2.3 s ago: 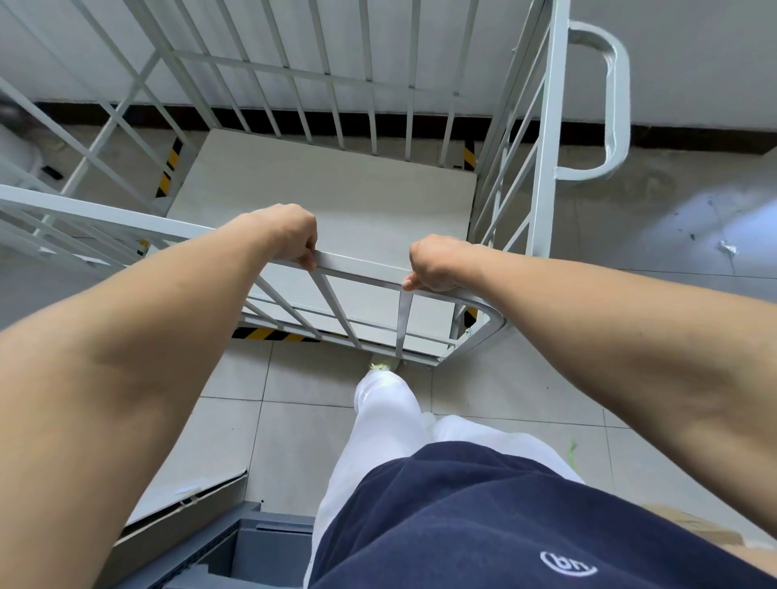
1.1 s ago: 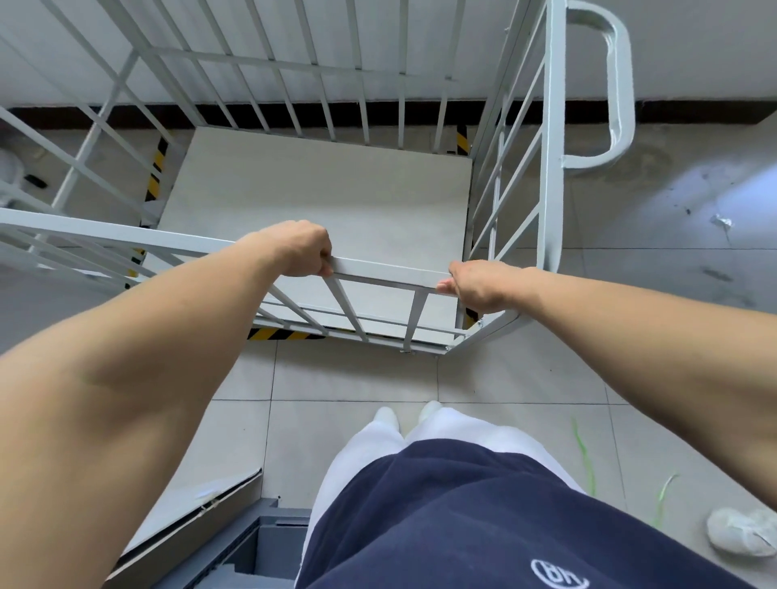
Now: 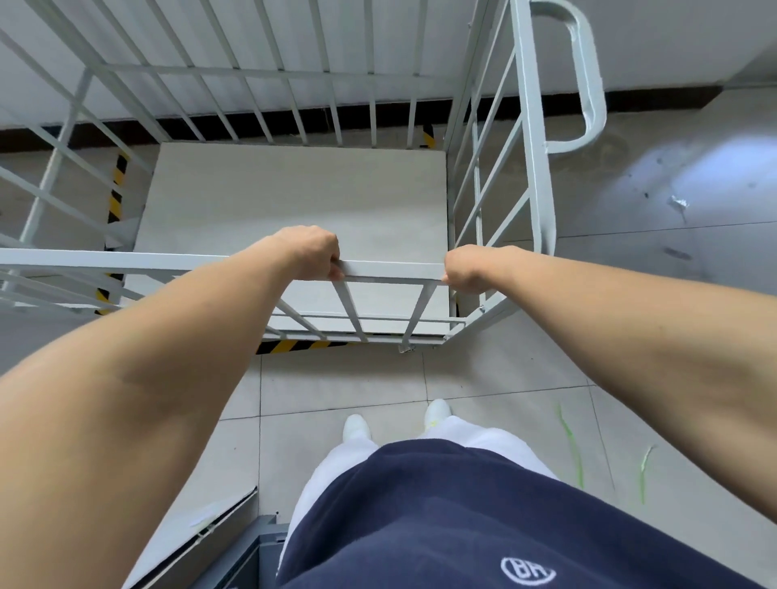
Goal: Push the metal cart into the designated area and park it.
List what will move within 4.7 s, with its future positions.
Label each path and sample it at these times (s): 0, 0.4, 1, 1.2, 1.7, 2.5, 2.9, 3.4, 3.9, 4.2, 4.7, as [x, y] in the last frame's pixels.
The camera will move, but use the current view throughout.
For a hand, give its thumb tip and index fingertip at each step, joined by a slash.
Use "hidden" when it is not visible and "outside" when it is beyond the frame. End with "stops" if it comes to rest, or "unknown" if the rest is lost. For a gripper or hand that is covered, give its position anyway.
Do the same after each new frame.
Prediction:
white metal cage cart: [301, 206] [263, 201] [243, 191] [238, 191] [233, 197] [237, 197] [239, 199] [241, 195] [238, 198] stops
left hand: [339, 273]/[328, 268] [316, 272]/[304, 276] [318, 272]/[303, 274] [317, 271]/[304, 272] [317, 270]/[304, 271] [314, 270]/[301, 270] [314, 270]/[299, 271] [314, 270]/[299, 270] [316, 269]/[305, 268] stops
right hand: [451, 272]/[460, 285] [384, 274]/[409, 282] [386, 269]/[409, 278] [386, 271]/[408, 280] [387, 270]/[406, 277] stops

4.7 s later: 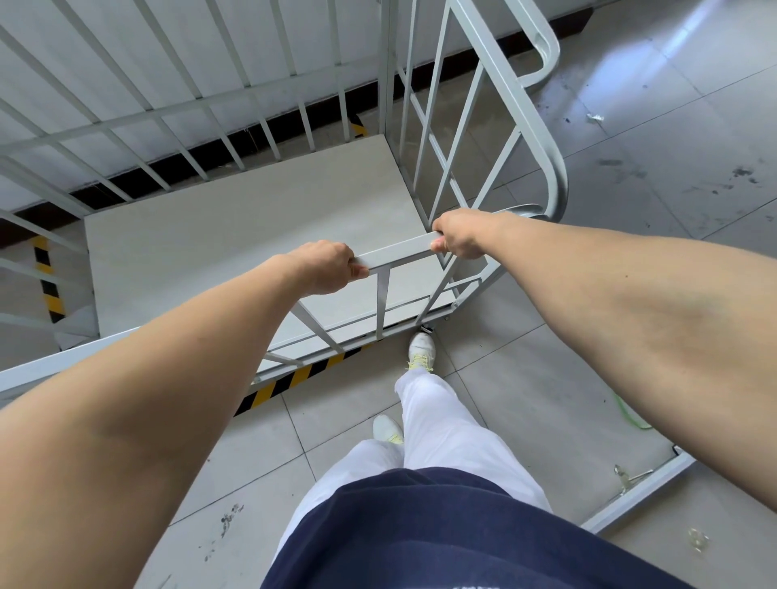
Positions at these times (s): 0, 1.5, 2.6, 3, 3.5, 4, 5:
white metal cage cart: [255, 225] [270, 214] [407, 157] [453, 168] [471, 156] [445, 160] [443, 154]
left hand: [365, 265]/[348, 271] [364, 269]/[340, 278] [485, 206]/[457, 217] [508, 220]/[471, 223] [530, 211]/[497, 213] [512, 226]/[491, 227] [520, 220]/[494, 225]
right hand: [431, 241]/[450, 241] [428, 243]/[448, 244] [533, 177]/[521, 167] [563, 174]/[538, 160] [563, 176]/[540, 165] [548, 168]/[535, 171] [553, 177]/[523, 173]

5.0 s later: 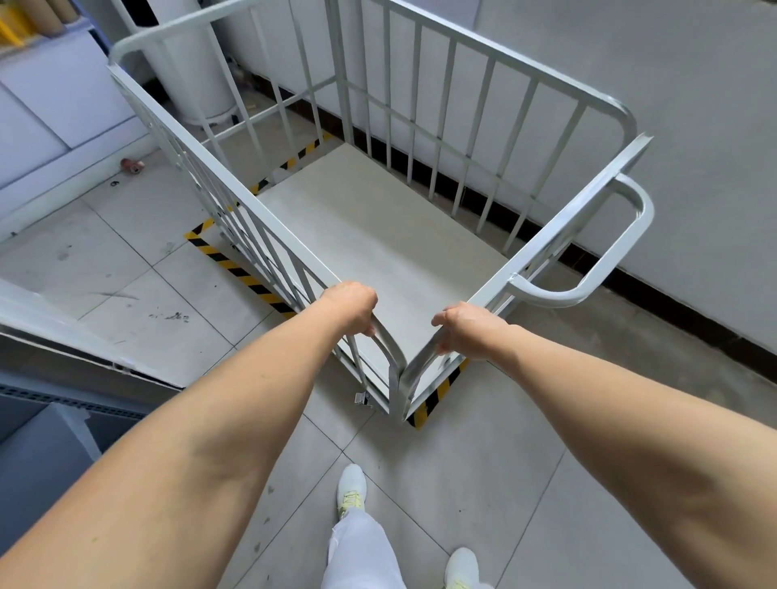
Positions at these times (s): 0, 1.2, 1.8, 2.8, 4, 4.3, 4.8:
white metal cage cart: [370, 228] [496, 193] [520, 182] [494, 162] [490, 145] [494, 148] [492, 156]
left hand: [370, 329]/[361, 314] [533, 271]/[501, 278] [520, 268]/[483, 273] [524, 230]/[495, 248] [515, 190]/[492, 224] [512, 198]/[499, 223] [511, 201]/[491, 214]
right hand: [436, 346]/[436, 325] [605, 264]/[601, 254] [593, 232]/[568, 208] [576, 174]/[558, 172] [564, 146]/[550, 138] [565, 146]/[551, 138] [554, 161]/[545, 146]

